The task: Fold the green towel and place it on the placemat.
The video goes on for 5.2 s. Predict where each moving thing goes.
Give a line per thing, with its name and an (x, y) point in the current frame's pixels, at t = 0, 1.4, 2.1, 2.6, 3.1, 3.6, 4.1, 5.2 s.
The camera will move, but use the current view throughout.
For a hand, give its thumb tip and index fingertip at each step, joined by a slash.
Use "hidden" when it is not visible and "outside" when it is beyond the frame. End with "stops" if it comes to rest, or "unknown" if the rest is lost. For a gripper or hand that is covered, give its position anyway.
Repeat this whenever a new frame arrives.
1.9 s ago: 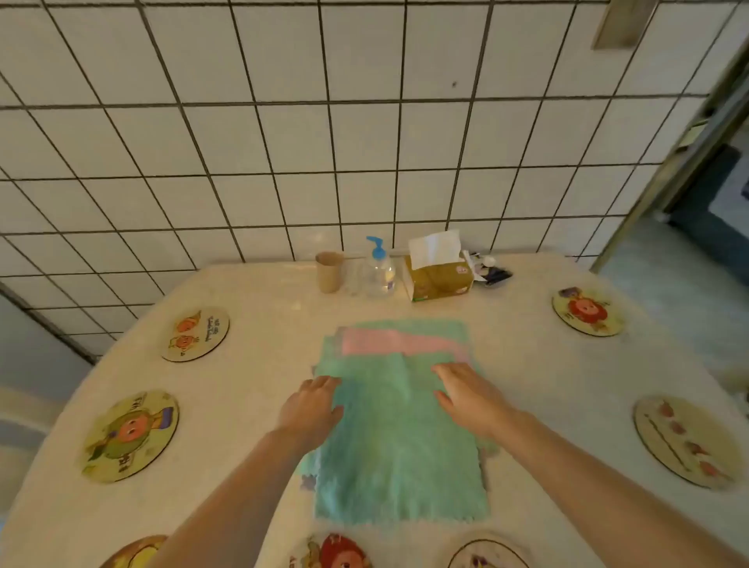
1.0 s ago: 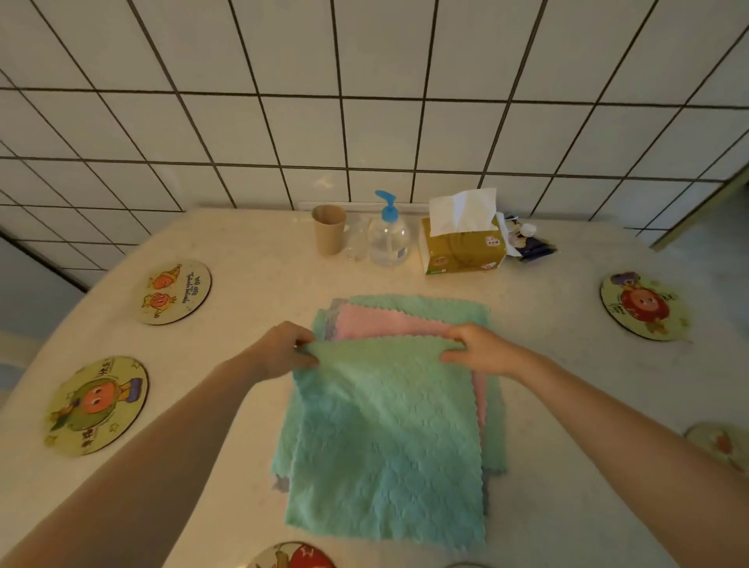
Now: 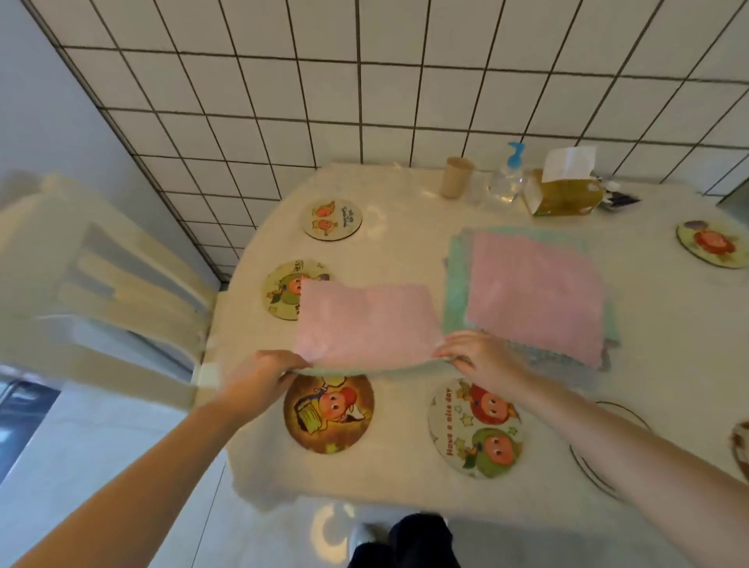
green towel with pink back: (366, 328) (369, 363) (370, 361) (370, 361) (377, 371) (375, 412) (357, 389) (353, 391)
left hand: (292, 375)/(305, 366) (303, 337)/(297, 342) (369, 420)/(369, 388) (345, 406)/(333, 384) (393, 403)/(404, 377) (371, 457)/(378, 433) (323, 389)/(322, 402) (333, 408)/(320, 406)
right hand: (448, 360)/(434, 353) (429, 329)/(435, 340) (427, 415)/(400, 390) (459, 403)/(432, 390) (459, 345)/(434, 328) (429, 417)/(406, 417) (371, 354)/(376, 364) (375, 371)/(382, 360)

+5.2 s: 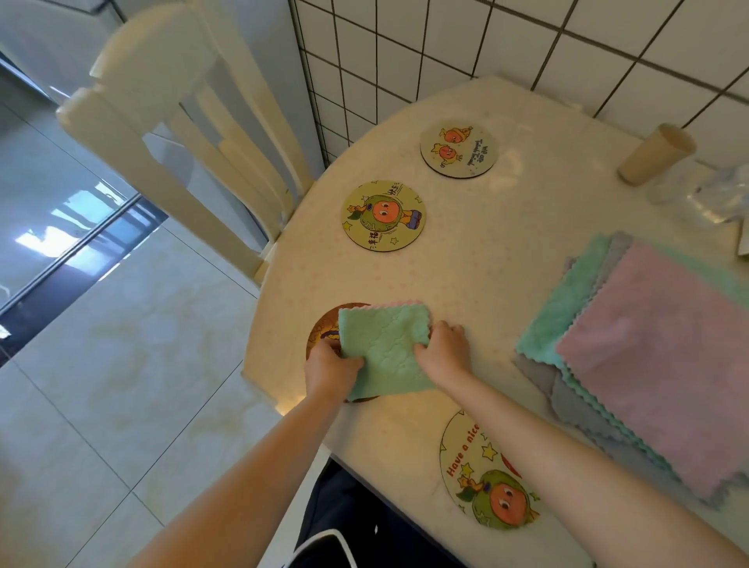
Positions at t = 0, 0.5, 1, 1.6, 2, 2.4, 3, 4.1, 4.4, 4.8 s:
green towel with pink back: (386, 349) (396, 341) (422, 196) (455, 140) stops
green towel with pink back: (665, 357) (665, 357) (665, 357) (665, 357) (665, 357) (665, 357) (665, 357) (535, 202) (457, 172) (430, 293)
left hand: (358, 357)/(347, 347) (369, 329)/(363, 330) (399, 176)/(394, 178) (432, 139)/(422, 137) (425, 145)/(419, 127) (489, 239)/(497, 222) (560, 360)/(574, 361) (487, 99)/(486, 114) (390, 96)/(392, 108) (334, 325)/(338, 321)
right hand: (419, 343)/(432, 334) (429, 341)/(427, 338) (452, 204)/(454, 202) (489, 135)/(493, 133) (523, 165)/(528, 161) (562, 263)/(561, 251) (591, 404)/(614, 401) (706, 168)/(683, 149) (606, 193)/(591, 171) (479, 371)/(477, 365)

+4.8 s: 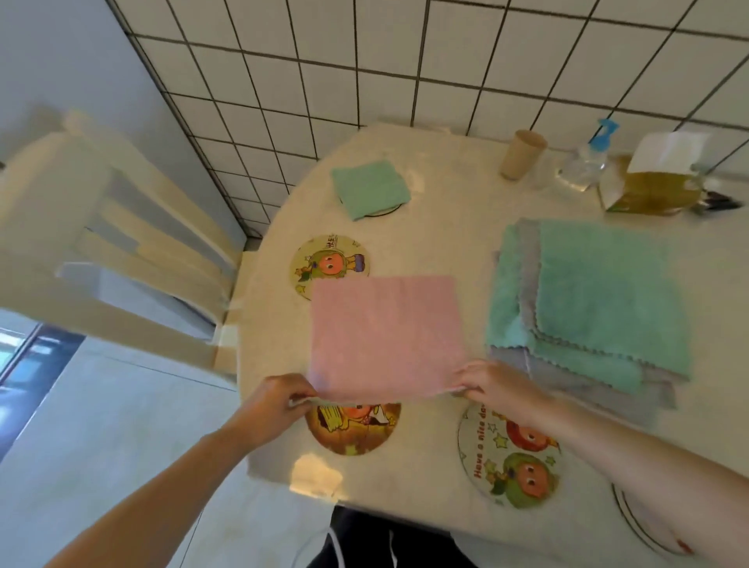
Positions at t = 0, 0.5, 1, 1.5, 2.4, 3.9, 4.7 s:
green towel with pink back: (386, 336) (379, 355) (381, 351) (380, 350) (378, 341) (373, 390) (363, 374)
left hand: (315, 406)/(318, 400) (299, 361)/(290, 366) (310, 314)/(307, 320) (306, 313)/(299, 318) (332, 411)/(329, 369) (370, 439)/(380, 420) (320, 357)/(315, 373)
right hand: (455, 392)/(451, 387) (444, 352)/(454, 351) (447, 319)/(451, 324) (440, 313)/(448, 320) (472, 392)/(425, 360) (431, 418)/(410, 410) (383, 339)/(391, 350)

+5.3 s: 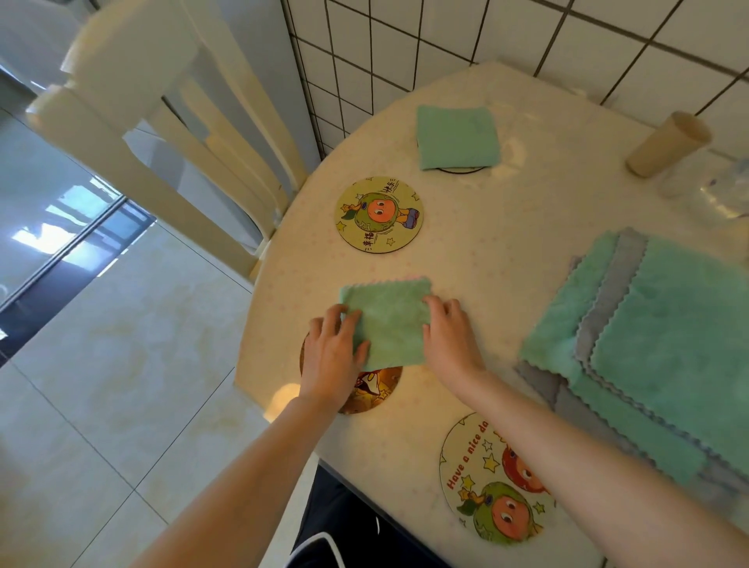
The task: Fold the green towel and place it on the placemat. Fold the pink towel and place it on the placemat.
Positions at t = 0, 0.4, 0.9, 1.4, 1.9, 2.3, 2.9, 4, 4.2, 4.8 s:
green towel with pink back: (390, 322) (392, 323) (373, 212) stops
pink towel with green back: (681, 345) (681, 345) (681, 345) (681, 345) (681, 345) (681, 345) (681, 345) (586, 199) (460, 238) (398, 365)
left hand: (366, 344)/(356, 313) (362, 318)/(352, 323) (344, 205)/(338, 201) (345, 211)/(333, 204) (385, 208)/(383, 186) (536, 330)/(549, 316) (620, 385)/(623, 361) (560, 139)/(555, 128) (411, 250)/(413, 239) (292, 431)/(303, 418)
right hand: (428, 323)/(427, 296) (417, 312)/(431, 313) (405, 216)/(409, 215) (412, 203)/(419, 204) (475, 241)/(476, 234) (620, 338)/(617, 329) (648, 396)/(653, 405) (743, 238)/(729, 208) (578, 327)/(562, 292) (454, 486)/(441, 462)

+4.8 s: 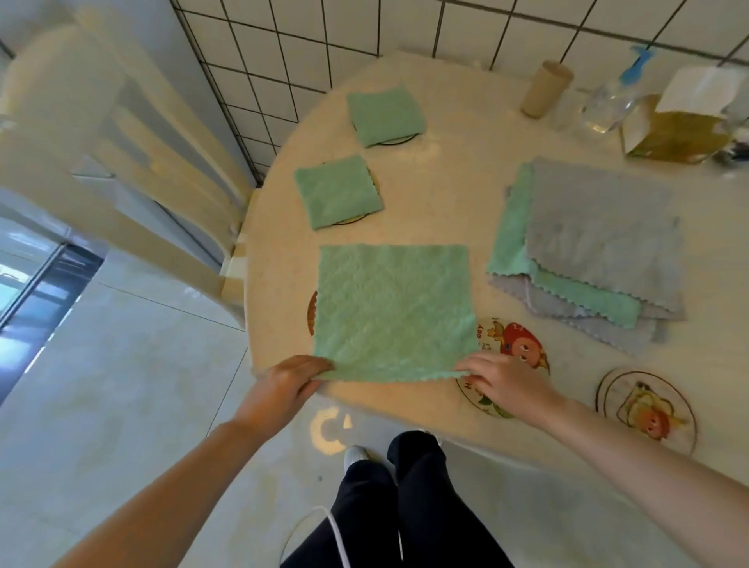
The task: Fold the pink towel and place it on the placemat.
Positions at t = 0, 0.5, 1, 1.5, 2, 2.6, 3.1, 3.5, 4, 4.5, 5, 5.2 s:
pink towel with green back: (394, 312) (397, 293) (395, 286) (403, 278) (394, 280) (394, 279) (389, 315) (382, 334) (378, 316) (367, 311) stops
left hand: (328, 373)/(330, 370) (327, 270)/(328, 280) (325, 245)/(319, 263) (350, 253)/(342, 235) (358, 338)/(357, 298) (410, 336)/(405, 290) (404, 354)/(417, 333) (378, 381)/(392, 356) (338, 302)/(355, 326) (327, 301)/(329, 316) (365, 329)/(338, 301) (359, 342)/(331, 319)
right hand: (472, 382)/(456, 368) (475, 275)/(477, 283) (465, 255)/(467, 263) (470, 250)/(471, 233) (475, 331)/(444, 306) (468, 322)/(447, 313) (477, 337)/(461, 304) (432, 357)/(410, 352) (405, 288)/(404, 292) (387, 263)/(392, 268) (395, 293)/(390, 277) (398, 316)/(387, 293)

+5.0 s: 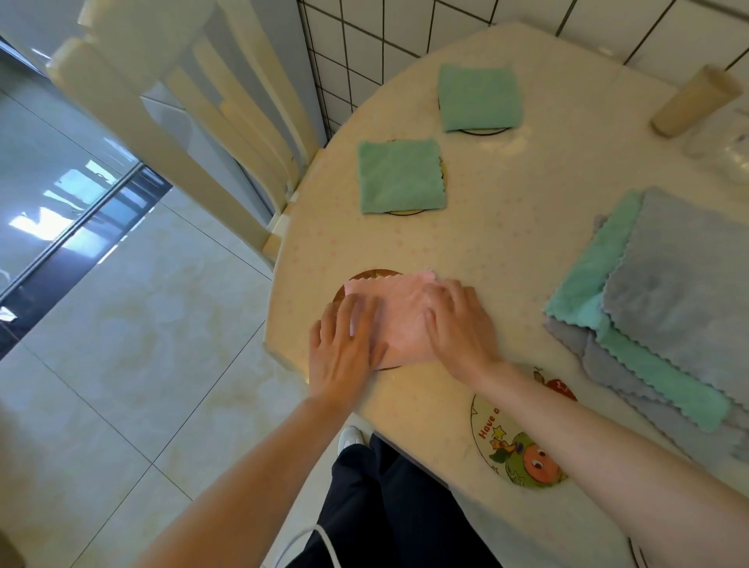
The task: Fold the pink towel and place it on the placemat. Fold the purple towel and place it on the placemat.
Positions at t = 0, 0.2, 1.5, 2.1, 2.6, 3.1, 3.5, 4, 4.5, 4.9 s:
pink towel with green back: (396, 319) (393, 321) (367, 313) (382, 314) (395, 301) stops
gray-purple towel with pink back: (687, 287) (687, 287) (687, 287) (687, 287) (687, 287) (687, 287) (711, 294) outside outside (592, 408)
left hand: (385, 340)/(366, 301) (375, 352)/(354, 316) (365, 275)/(374, 259) (387, 273)/(404, 247) (534, 309)/(545, 287) (610, 341)/(646, 324) (617, 329)/(657, 310) (682, 223)/(692, 236) (712, 181)/(729, 189) (484, 423)/(496, 424)
right hand: (429, 310)/(428, 291) (426, 335)/(421, 306) (380, 345)/(385, 347) (383, 362)/(385, 367) (640, 361)/(635, 352) (672, 375)/(687, 360) (725, 400)/(706, 353) outside outside (711, 546)/(694, 514)

